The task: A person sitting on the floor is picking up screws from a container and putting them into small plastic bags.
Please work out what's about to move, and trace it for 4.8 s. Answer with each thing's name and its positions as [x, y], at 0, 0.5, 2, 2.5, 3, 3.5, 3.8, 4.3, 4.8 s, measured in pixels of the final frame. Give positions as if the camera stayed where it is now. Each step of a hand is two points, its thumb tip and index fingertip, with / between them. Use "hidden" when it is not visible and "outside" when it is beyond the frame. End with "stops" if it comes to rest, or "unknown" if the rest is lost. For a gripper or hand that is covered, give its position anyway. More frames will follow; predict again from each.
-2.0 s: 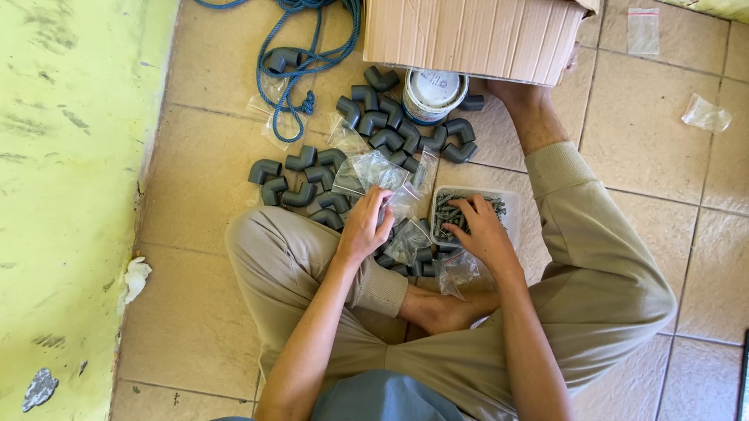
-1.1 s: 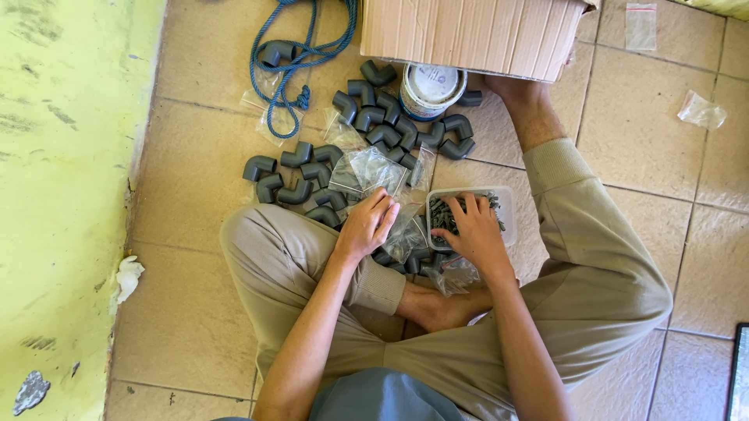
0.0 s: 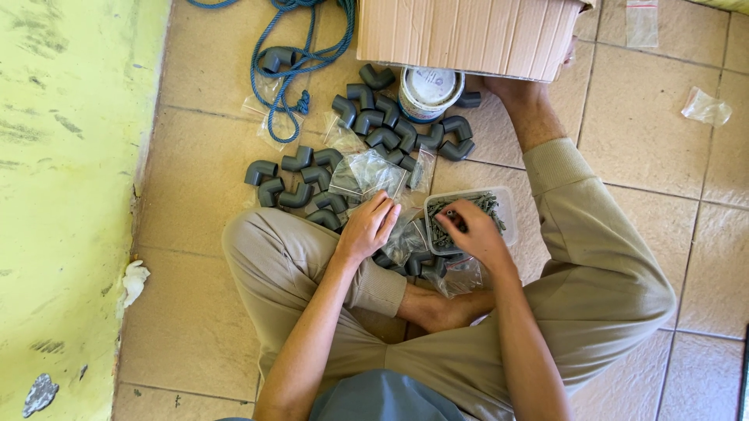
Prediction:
small paint can with white lid: [429, 94] [429, 94] [331, 173] [165, 244] [176, 260] [178, 248] stops
left hand: [400, 208]/[394, 214] [403, 211]/[398, 208] [306, 202]/[287, 179] [124, 293]/[134, 277] [143, 295]/[144, 287] [257, 226]/[243, 207] [372, 236]/[376, 225] [391, 229]/[392, 221] [418, 239]/[419, 223]
right hand: [440, 217]/[443, 214] [436, 192]/[434, 187] [368, 174]/[374, 191] [182, 233]/[199, 241] [188, 252]/[208, 261] [293, 244]/[280, 224] [395, 247]/[386, 245] [430, 242]/[428, 219] [422, 219]/[417, 205]

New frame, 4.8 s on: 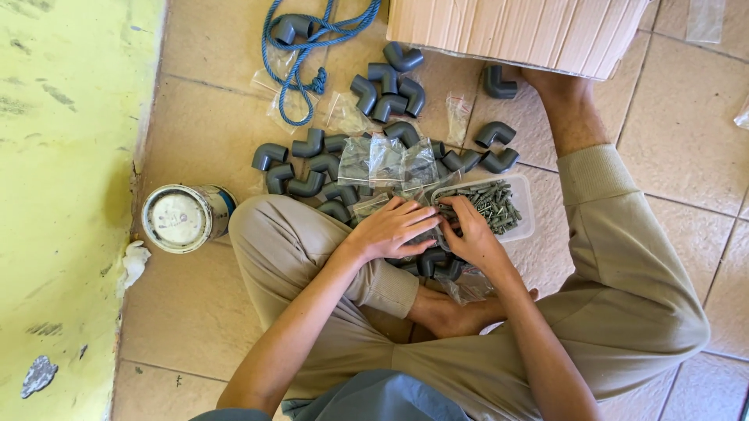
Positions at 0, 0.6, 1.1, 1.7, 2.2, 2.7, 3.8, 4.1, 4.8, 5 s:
clear plastic container of grey screw plugs: [483, 210] [481, 213] [482, 214] [473, 217] [476, 228] [473, 228] [479, 228] [477, 227] [481, 226] [474, 225]
left hand: [433, 240]/[436, 222] [433, 231]/[431, 223] [444, 229]/[442, 216] [446, 215]/[441, 211] [444, 227]/[458, 219] [435, 227]/[437, 223] [447, 234]/[450, 227] [445, 225]/[455, 217] stops
right hand: [440, 219]/[436, 203] [473, 217]/[456, 206] [452, 231]/[452, 203] [471, 221]/[477, 204] [467, 227]/[466, 218] [471, 230]/[469, 215] [465, 234]/[468, 224] [477, 231]/[481, 221] [483, 219]/[481, 203] [448, 232]/[450, 214]

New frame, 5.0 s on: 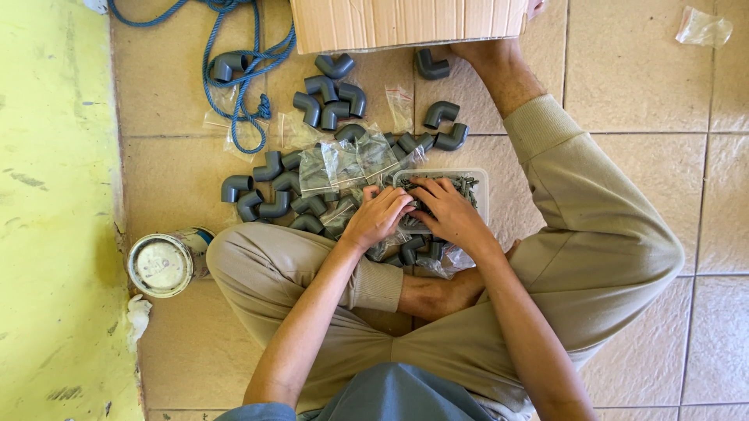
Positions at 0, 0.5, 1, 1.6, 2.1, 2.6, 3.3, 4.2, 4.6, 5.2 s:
small clear zip bag: [376, 156] [376, 156] [376, 156] [376, 156] [376, 156] [376, 156] [376, 156] [376, 156] [378, 158] [403, 153]
left hand: [412, 204]/[412, 199] [414, 203]/[410, 200] [415, 205]/[412, 201] [415, 206]/[412, 202] [414, 205]/[411, 201] [412, 211]/[408, 207] [394, 216]/[392, 211] [401, 223]/[399, 218] stops
right hand: [415, 214]/[412, 196] [453, 211]/[455, 202] [430, 220]/[431, 201] [437, 214]/[424, 193] [429, 209]/[431, 202] [423, 212]/[422, 199] [427, 198]/[430, 199] [391, 182]/[387, 157] [386, 164]/[390, 157] [414, 163]/[416, 153]

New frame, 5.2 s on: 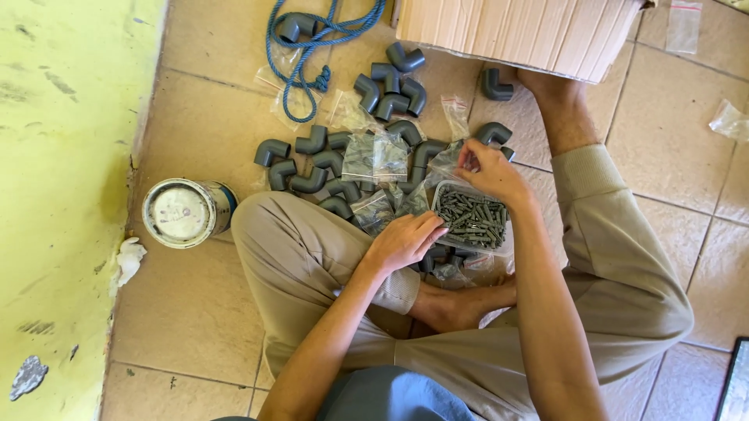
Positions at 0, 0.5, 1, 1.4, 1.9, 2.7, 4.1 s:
small clear zip bag: [449, 161] [458, 125] [450, 134] [450, 134] [450, 134] [450, 134] hidden
small clear zip bag: [376, 156] [376, 156] [365, 161] [359, 167] [389, 168] [446, 162] [449, 156]
left hand: [443, 229]/[442, 225] [441, 226]/[442, 222] [438, 223]/[434, 221] [432, 222]/[433, 219] [440, 223]/[441, 213] [383, 136]/[372, 100] [309, 116]/[304, 103]
right hand: [458, 175]/[463, 165] [458, 140]/[464, 121] [378, 176]/[375, 137] [364, 172]/[359, 130] [394, 172]/[402, 160] [438, 144]/[467, 107] [420, 246]/[417, 237]

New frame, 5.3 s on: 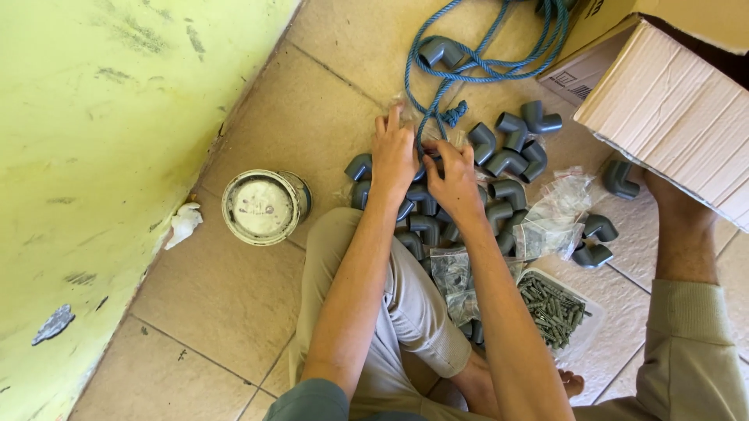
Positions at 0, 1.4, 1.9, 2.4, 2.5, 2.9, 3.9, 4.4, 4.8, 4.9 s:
small clear zip bag: hidden [493, 197] [549, 266] [571, 226] [578, 227] [560, 200] stops
small clear zip bag with red strip: [400, 111] [484, 179] [529, 255] [560, 174] [574, 188] stops
small clear zip bag: [451, 269] [451, 269] [451, 269] [461, 269] [464, 269] [472, 269] [471, 283] [496, 277] [499, 277] [508, 277]
left hand: [410, 148]/[412, 135] [481, 183]/[477, 181] [534, 281]/[541, 261] [553, 216]/[549, 219] [546, 232]/[562, 230] [489, 284]/[486, 247] [493, 269]/[489, 256] [480, 272]/[494, 241] [477, 263]/[469, 259] [478, 262]/[470, 249]
right hand: [426, 161]/[423, 150] [479, 210]/[507, 172] [546, 273]/[557, 258] [591, 246]/[607, 242] [602, 241]/[622, 239] [622, 253]/[629, 246] [556, 284]/[561, 281] [500, 287]/[516, 278] [517, 304]/[525, 300] [528, 307]/[549, 293]

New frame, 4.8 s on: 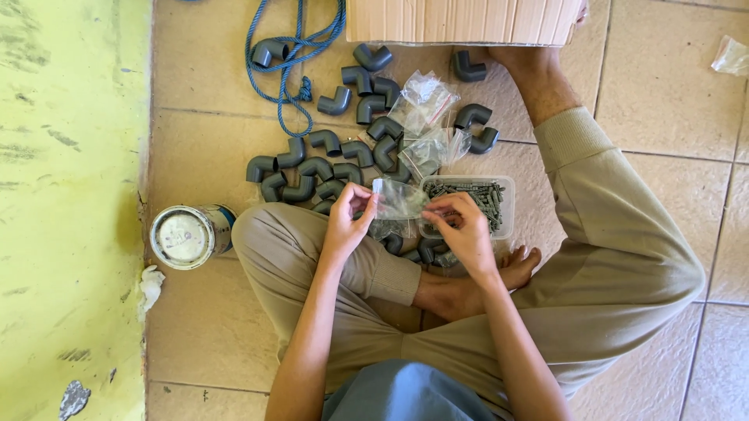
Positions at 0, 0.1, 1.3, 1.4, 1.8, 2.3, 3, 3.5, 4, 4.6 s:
small clear zip bag: [389, 229] [389, 229] [446, 151] [459, 136] [436, 130] [436, 130] hidden hidden hidden hidden
clear zip bag with red seal line: hidden hidden hidden hidden [402, 220] [404, 229] [456, 146] [433, 142] stops
small crumpled clear zip bag: hidden hidden [461, 258] [461, 258] [461, 258] [461, 258] [461, 258] [461, 258] [451, 258] [408, 153]
crumpled clear zip bag with red strip: [490, 244] [490, 244] [490, 244] [490, 244] [490, 244] [490, 244] [490, 244] [490, 244] [481, 253] [467, 254]
left hand: [378, 198]/[373, 199] [376, 196]/[366, 190] [443, 161]/[437, 161] [452, 144]/[444, 144] [391, 175]/[394, 164] [397, 199]/[391, 198] [438, 120]/[424, 121] [451, 246]/[442, 231] [454, 253]/[457, 255] [410, 170]/[377, 137]
right hand: [423, 214]/[429, 207] [434, 211]/[445, 191] [465, 181]/[479, 145] [467, 177]/[484, 144] [449, 195]/[450, 183] [413, 232]/[418, 233] [470, 139]/[484, 121] [451, 137]/[463, 118] [486, 256]/[473, 245] [469, 249]/[465, 243]

